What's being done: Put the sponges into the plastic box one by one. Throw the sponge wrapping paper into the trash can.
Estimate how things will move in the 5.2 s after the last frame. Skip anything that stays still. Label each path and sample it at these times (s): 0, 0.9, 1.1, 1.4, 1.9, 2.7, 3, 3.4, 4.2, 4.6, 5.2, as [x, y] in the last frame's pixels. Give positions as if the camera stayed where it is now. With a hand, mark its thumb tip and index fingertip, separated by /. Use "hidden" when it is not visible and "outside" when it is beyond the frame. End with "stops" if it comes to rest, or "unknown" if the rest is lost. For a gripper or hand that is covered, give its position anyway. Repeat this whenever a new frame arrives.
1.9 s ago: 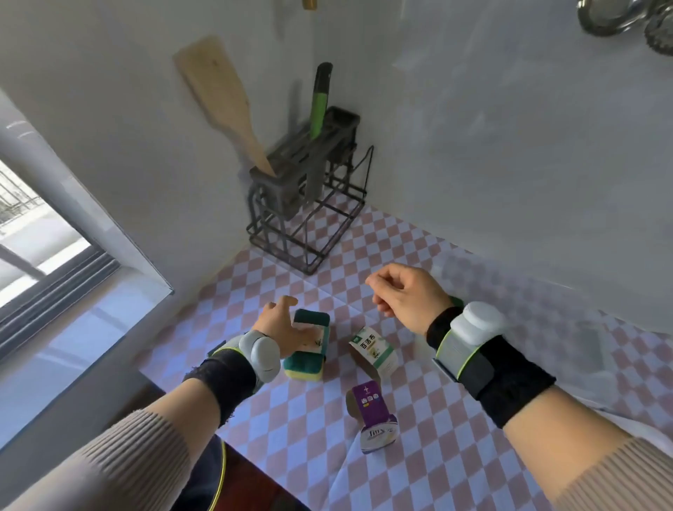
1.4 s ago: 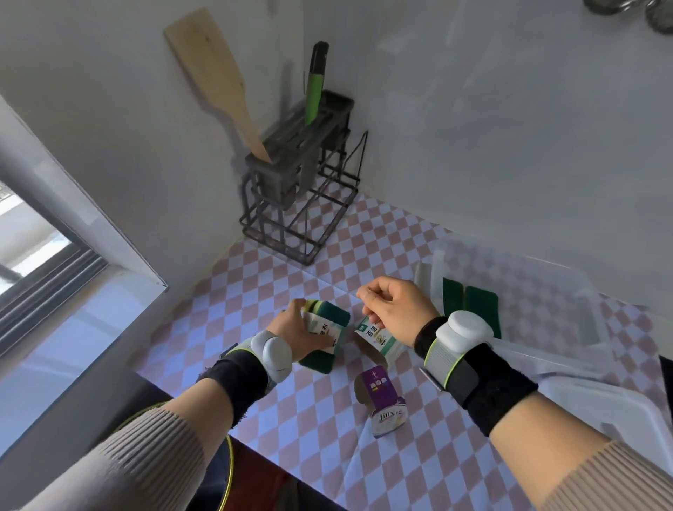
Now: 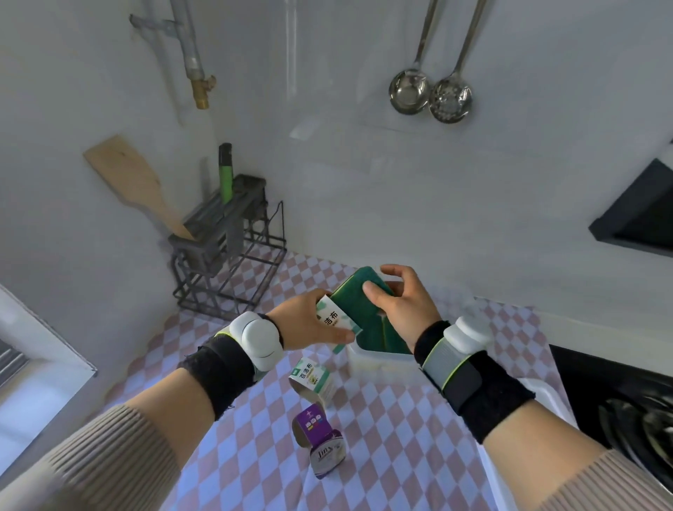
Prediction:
green and yellow sponge: [360, 299] [437, 287] [442, 308] [437, 331] [431, 343] [426, 334] stops
white and green paper wrapper with barcode: [336, 318] [354, 269] [354, 267] [341, 274] [320, 287] [268, 359] [269, 400] [286, 462] [244, 457] [183, 474] outside
white and green paper wrapper: [311, 380] [311, 380] [311, 380] [311, 380] [311, 380] [311, 380] [311, 380] [311, 380] [308, 380] [236, 399] outside
purple paper wrapper: [320, 439] [320, 439] [320, 439] [320, 439] [320, 439] [320, 439] [320, 439] [316, 437] [262, 418] [192, 433] outside
left hand: [354, 335]/[341, 312] [361, 262]/[363, 261] [362, 258]/[364, 256] [349, 266]/[349, 263] [332, 277]/[332, 273] [270, 346]/[259, 346] [263, 384]/[255, 378] [284, 431]/[284, 413] [238, 403]/[232, 414] [158, 422]/[154, 441] outside
right hand: [363, 285]/[378, 270] [436, 275]/[445, 260] [440, 294]/[449, 276] [438, 316]/[441, 308] [430, 329]/[428, 326] [323, 334]/[323, 338] [310, 372]/[307, 354] [317, 431]/[318, 407] [305, 373]/[314, 365] [235, 388]/[243, 391] outside

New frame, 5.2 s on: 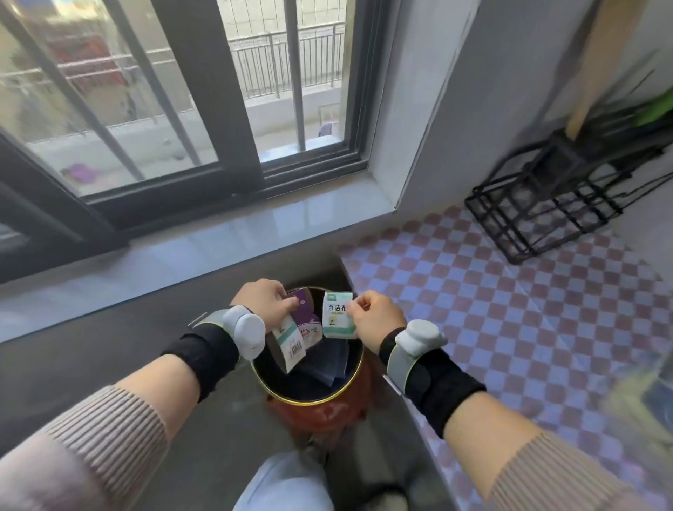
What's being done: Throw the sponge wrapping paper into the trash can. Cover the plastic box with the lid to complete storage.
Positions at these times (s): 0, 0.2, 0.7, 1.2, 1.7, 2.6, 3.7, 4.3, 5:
white and green paper wrapper with barcode: [287, 343] [287, 352] [292, 367] [292, 367] hidden hidden hidden hidden hidden
white and green paper wrapper: [339, 315] [327, 330] hidden hidden hidden hidden hidden hidden hidden
left hand: [298, 296]/[287, 305] [300, 307]/[285, 313] [327, 296]/[326, 299] [492, 295]/[488, 303] outside outside outside outside outside
right hand: [350, 303]/[351, 313] [339, 316]/[337, 326] [368, 298]/[362, 311] [523, 295]/[512, 326] outside outside outside outside outside

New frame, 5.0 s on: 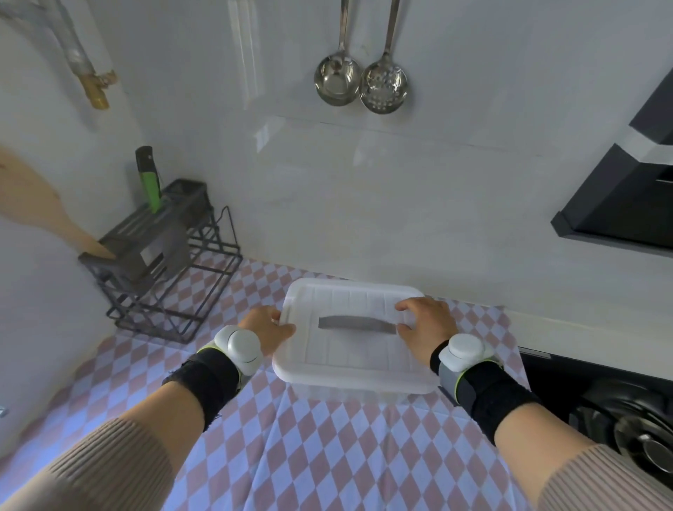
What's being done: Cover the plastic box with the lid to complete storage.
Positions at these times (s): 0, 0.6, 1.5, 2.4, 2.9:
green and yellow sponge: hidden hidden hidden [365, 396] [352, 329]
white lid with gray handle: [355, 333] [346, 335] [346, 335] [341, 332] [327, 271]
clear plastic box: [353, 365] [353, 365] [353, 365] [335, 376] [323, 308]
left hand: [293, 323]/[289, 323] [290, 325]/[264, 317] [287, 326]/[275, 330] [278, 334]/[276, 319] [270, 276]/[266, 266]
right hand: [401, 324]/[398, 307] [405, 341]/[441, 344] [404, 341]/[431, 351] [414, 354]/[417, 329] [394, 294]/[393, 273]

